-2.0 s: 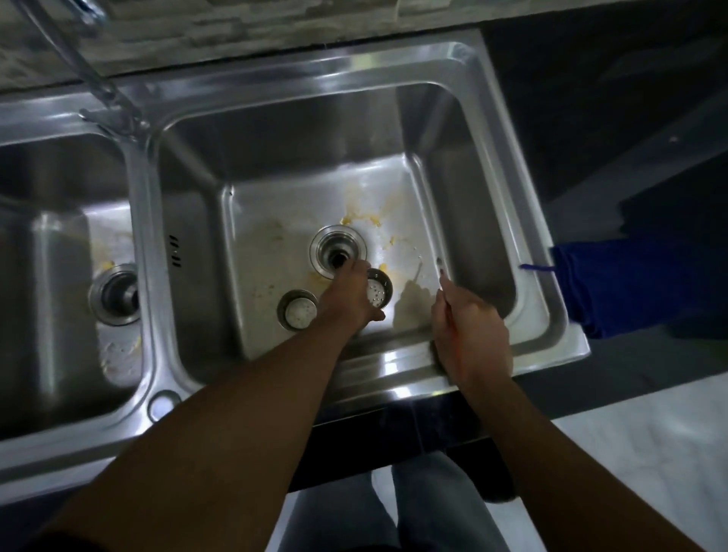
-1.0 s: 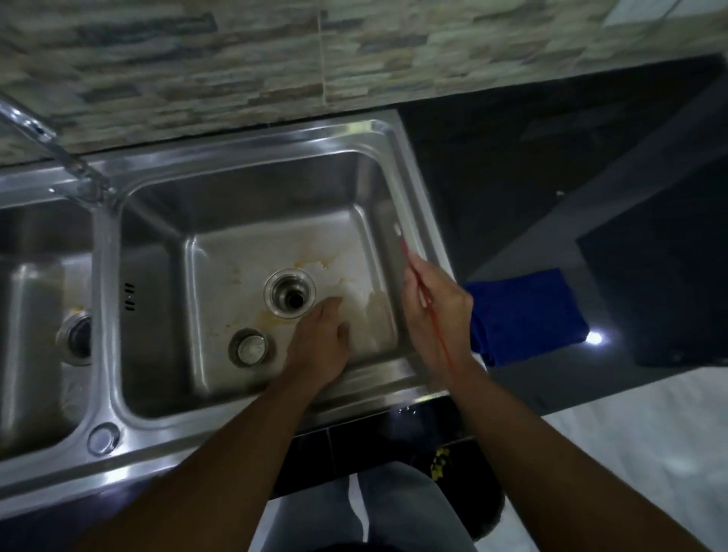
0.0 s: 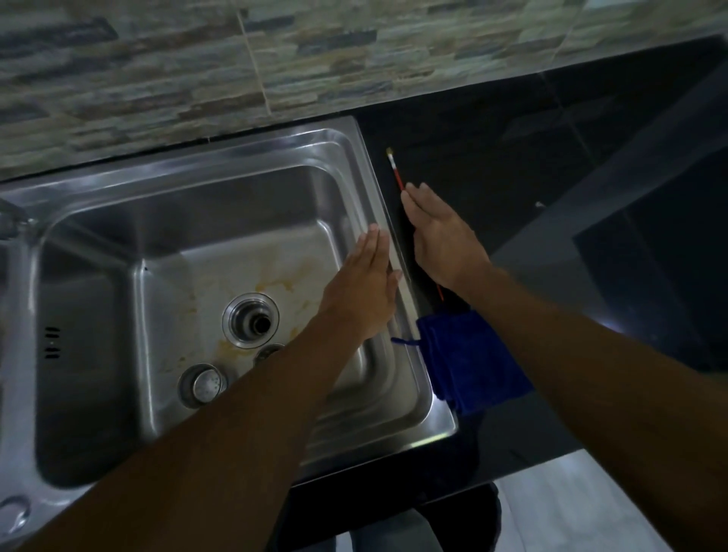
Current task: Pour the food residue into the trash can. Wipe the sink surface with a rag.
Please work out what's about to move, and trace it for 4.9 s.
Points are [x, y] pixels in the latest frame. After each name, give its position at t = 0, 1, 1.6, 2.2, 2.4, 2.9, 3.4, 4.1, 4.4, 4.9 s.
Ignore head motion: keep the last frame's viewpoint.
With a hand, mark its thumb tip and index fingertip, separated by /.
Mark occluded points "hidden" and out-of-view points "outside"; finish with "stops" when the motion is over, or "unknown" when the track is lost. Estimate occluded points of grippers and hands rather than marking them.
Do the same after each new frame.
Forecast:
dark blue rag: [472, 360] [485, 360] [486, 351] [362, 362] [238, 379] outside outside outside outside [1, 302]
left hand: [396, 270]/[380, 226] [482, 412]/[455, 330] [448, 368]/[450, 328] [273, 393]/[258, 339] [121, 424]/[102, 371] outside outside outside outside outside
right hand: [419, 231]/[410, 190] [480, 417]/[492, 334] [463, 375]/[463, 321] [391, 384]/[373, 332] [282, 392]/[237, 344] [2, 469]/outside outside outside outside [15, 324]/outside

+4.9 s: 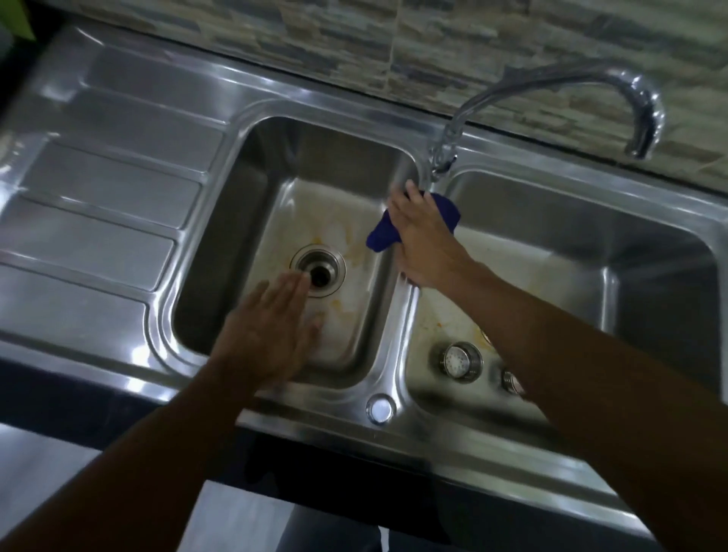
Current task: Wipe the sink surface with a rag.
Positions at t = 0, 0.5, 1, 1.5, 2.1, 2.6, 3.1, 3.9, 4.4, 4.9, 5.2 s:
dark blue rag: [407, 221] [412, 184] [344, 104] [365, 142] [394, 163] [255, 129] [232, 134] [167, 317] [232, 377] [360, 379] [357, 379]
left hand: [316, 316]/[308, 273] [239, 247]/[224, 209] [208, 239]/[208, 197] [207, 238]/[207, 200] [197, 235]/[195, 199] [154, 253]/[158, 217] [152, 255]/[154, 217] [117, 348]/[109, 304] [128, 352]/[113, 307] [189, 365]/[177, 312] [199, 360]/[170, 314]
right hand: [399, 242]/[390, 190] [407, 205]/[398, 152] [349, 122]/[352, 76] [373, 174]/[349, 111] [387, 195]/[403, 134] [272, 149]/[244, 101] [255, 172]/[235, 121] [217, 335]/[159, 307] [271, 393]/[218, 365] [377, 413]/[343, 401] [370, 418]/[322, 400]

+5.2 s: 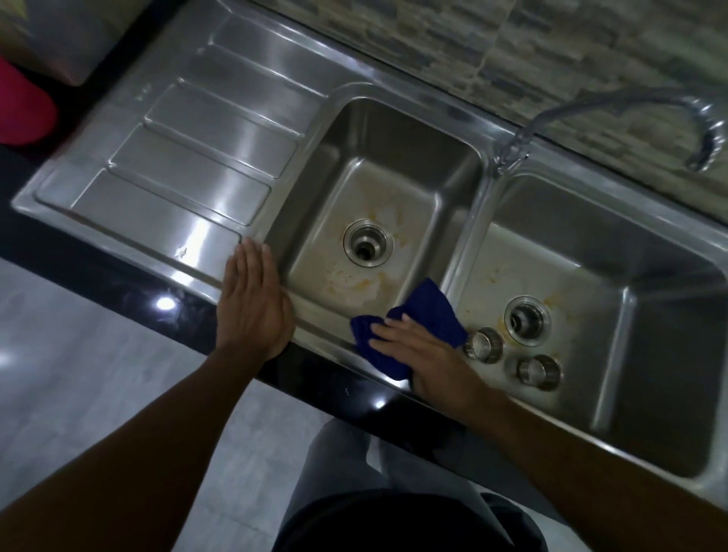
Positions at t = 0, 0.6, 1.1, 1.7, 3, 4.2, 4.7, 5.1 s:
dark blue rag: [409, 330] [418, 317] [402, 250] [317, 254] [359, 183] [364, 260] [362, 189] [341, 263]
left hand: [281, 288]/[262, 246] [277, 281]/[257, 243] [267, 235]/[257, 201] [276, 174]/[271, 144] stops
right hand: [415, 366]/[378, 341] [431, 352]/[389, 323] [398, 266]/[381, 226] [313, 283]/[301, 258] [342, 192]/[352, 167] [343, 280]/[363, 254] [345, 205]/[357, 182] [335, 284]/[337, 254]

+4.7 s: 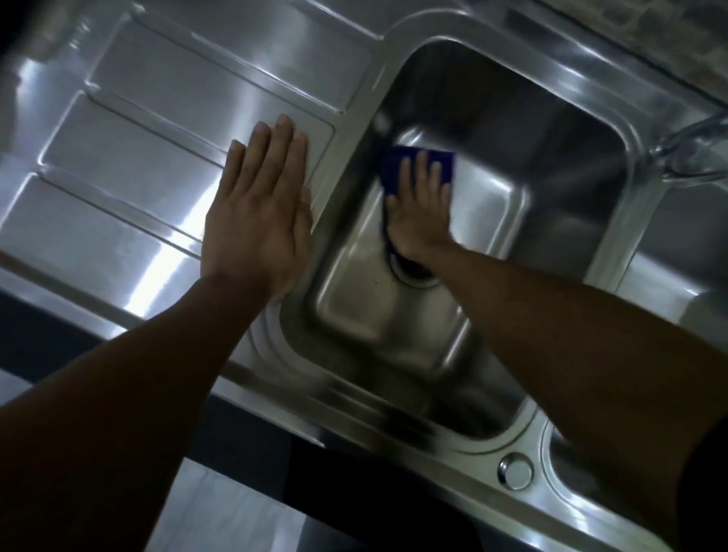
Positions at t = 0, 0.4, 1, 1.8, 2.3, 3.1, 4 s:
dark blue rag: [416, 176] [384, 282] [414, 266] [356, 298] [446, 337] [656, 235] outside
left hand: [307, 189]/[296, 130] [307, 188]/[296, 129] [305, 189]/[294, 130] [307, 190]/[295, 133] [365, 285]/[355, 221] [489, 430]/[479, 386] [603, 299]/[602, 246]
right hand: [392, 200]/[410, 165] [376, 311]/[380, 270] [380, 308]/[380, 268] [369, 345]/[334, 327] [464, 385]/[426, 332] [605, 265]/[655, 224] outside

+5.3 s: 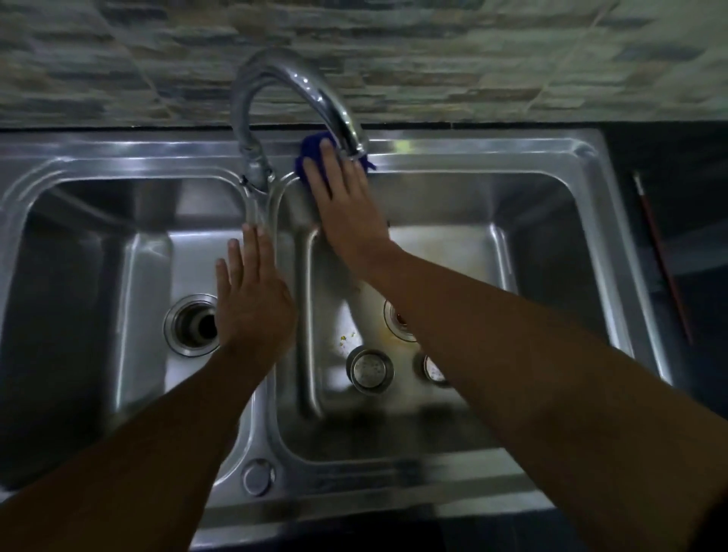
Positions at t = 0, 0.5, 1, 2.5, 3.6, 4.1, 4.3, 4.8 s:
dark blue rag: [328, 159] [583, 164] [593, 226] [328, 438] [321, 261] [451, 243] [420, 245] [428, 245]
left hand: [275, 279]/[256, 232] [405, 376]/[382, 334] [434, 409]/[409, 371] [256, 452]/[236, 396] [276, 283]/[261, 240] stops
right hand: [337, 205]/[317, 157] [567, 196]/[581, 153] [562, 264]/[580, 218] [348, 473]/[331, 432] [306, 288]/[311, 249] [432, 259]/[450, 236] [398, 258]/[422, 236] [417, 272]/[425, 245]

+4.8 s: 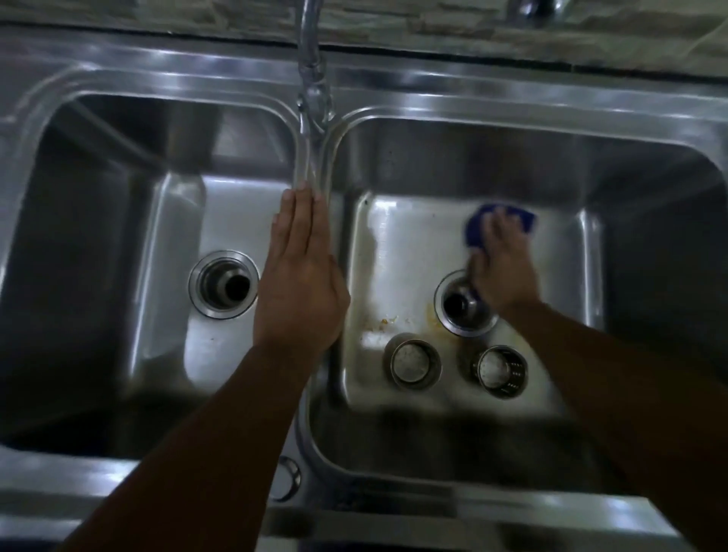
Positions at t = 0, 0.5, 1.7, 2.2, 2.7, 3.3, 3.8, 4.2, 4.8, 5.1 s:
perforated metal sink strainer cup: [499, 371] [499, 371] [499, 371] [506, 370] [467, 345] [478, 351] [508, 347] [551, 350] [545, 329] [523, 305]
dark blue rag: [498, 226] [457, 231] [574, 315] [542, 305] [479, 354] [581, 318] [549, 403] [545, 401] [560, 399] [602, 355]
left hand: [323, 252]/[310, 194] [329, 252]/[315, 194] [420, 336]/[415, 272] [499, 402]/[503, 339] [473, 387]/[459, 320] [488, 393]/[469, 325] [513, 389]/[502, 315] [564, 396]/[554, 318] [554, 376]/[539, 302] [532, 340]/[518, 284]
right hand: [480, 258]/[493, 226] [449, 257]/[450, 218] [565, 347]/[563, 298] [532, 345]/[526, 292] [507, 392]/[463, 357] [583, 344]/[557, 297] [541, 394]/[514, 370] [556, 350]/[529, 346] [575, 365]/[550, 353] [620, 343]/[600, 322]

